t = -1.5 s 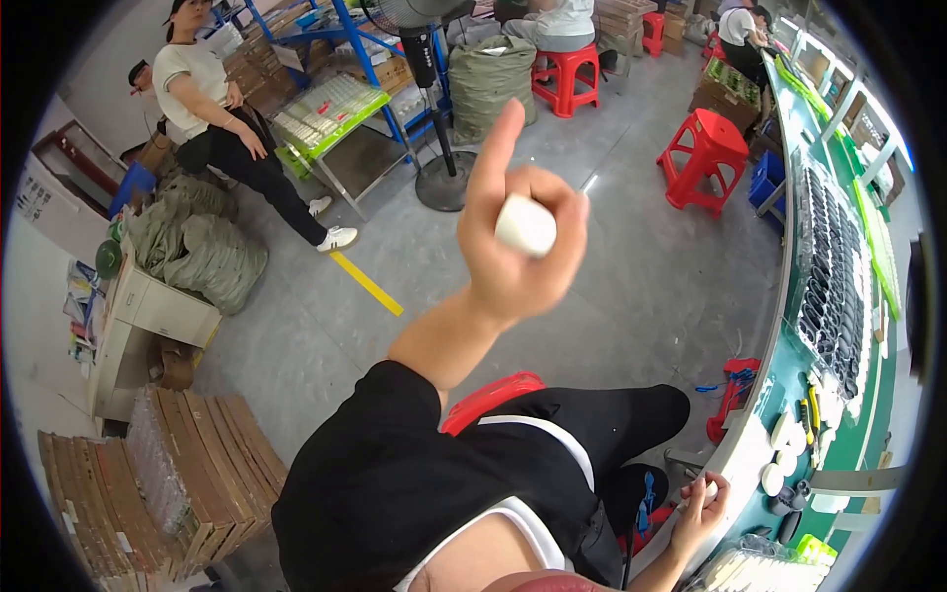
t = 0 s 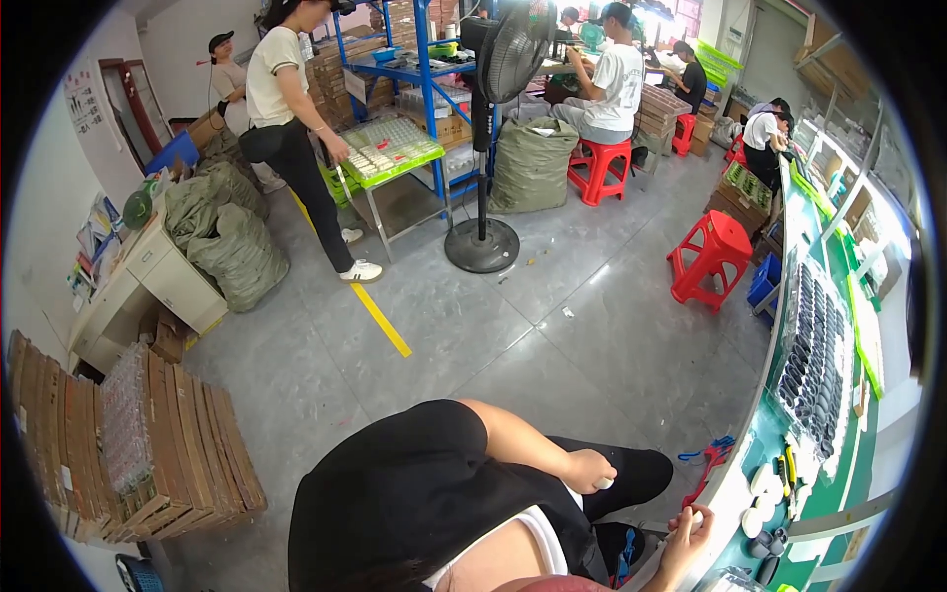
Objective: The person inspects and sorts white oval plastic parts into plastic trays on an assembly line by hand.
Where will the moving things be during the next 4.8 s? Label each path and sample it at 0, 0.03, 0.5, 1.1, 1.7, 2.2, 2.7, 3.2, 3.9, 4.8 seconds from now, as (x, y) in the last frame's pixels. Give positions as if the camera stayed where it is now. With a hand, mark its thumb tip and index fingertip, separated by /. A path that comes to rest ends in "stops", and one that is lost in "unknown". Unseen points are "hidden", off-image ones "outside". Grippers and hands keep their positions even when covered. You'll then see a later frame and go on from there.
white oval plastic part: (605, 482) (605, 483) (604, 484) (605, 483) (608, 479) (397, 292) (353, 253) (355, 241) (347, 255) (353, 260)
clear plastic compartment tray: (380, 145) (380, 145) (380, 145) (380, 145) (380, 145) (380, 145) (380, 145) (365, 193) (369, 194) (380, 193)

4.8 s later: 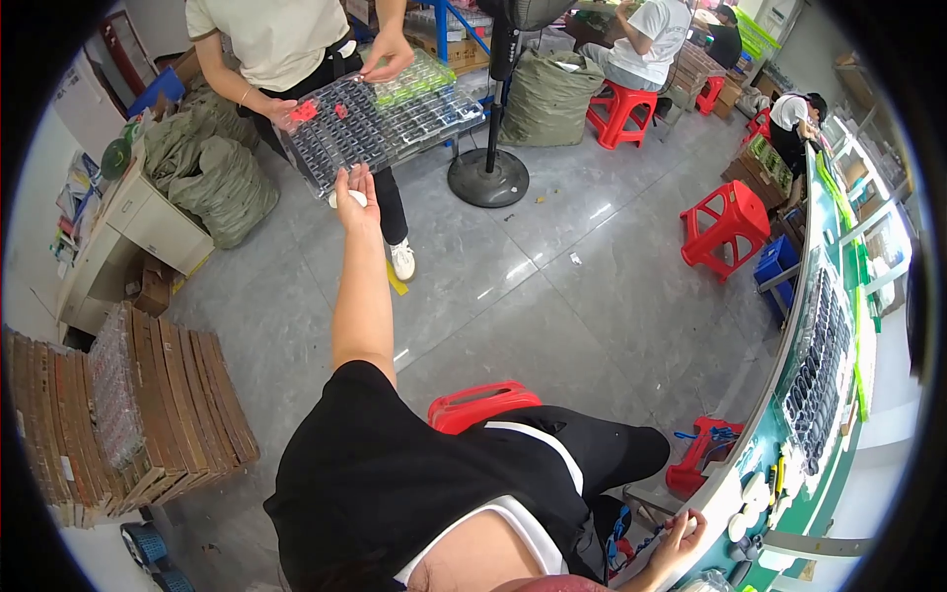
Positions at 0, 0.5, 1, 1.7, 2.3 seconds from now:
white oval plastic part: (348, 200) (367, 212) (379, 218) (385, 222) (392, 229)
clear plastic compartment tray: (380, 121) (398, 130) (408, 134) (415, 139) (411, 163)
left hand: (339, 170)/(343, 169) (357, 179)/(362, 177) (368, 185)/(371, 183) (375, 189)/(380, 187) (385, 195)/(393, 190)

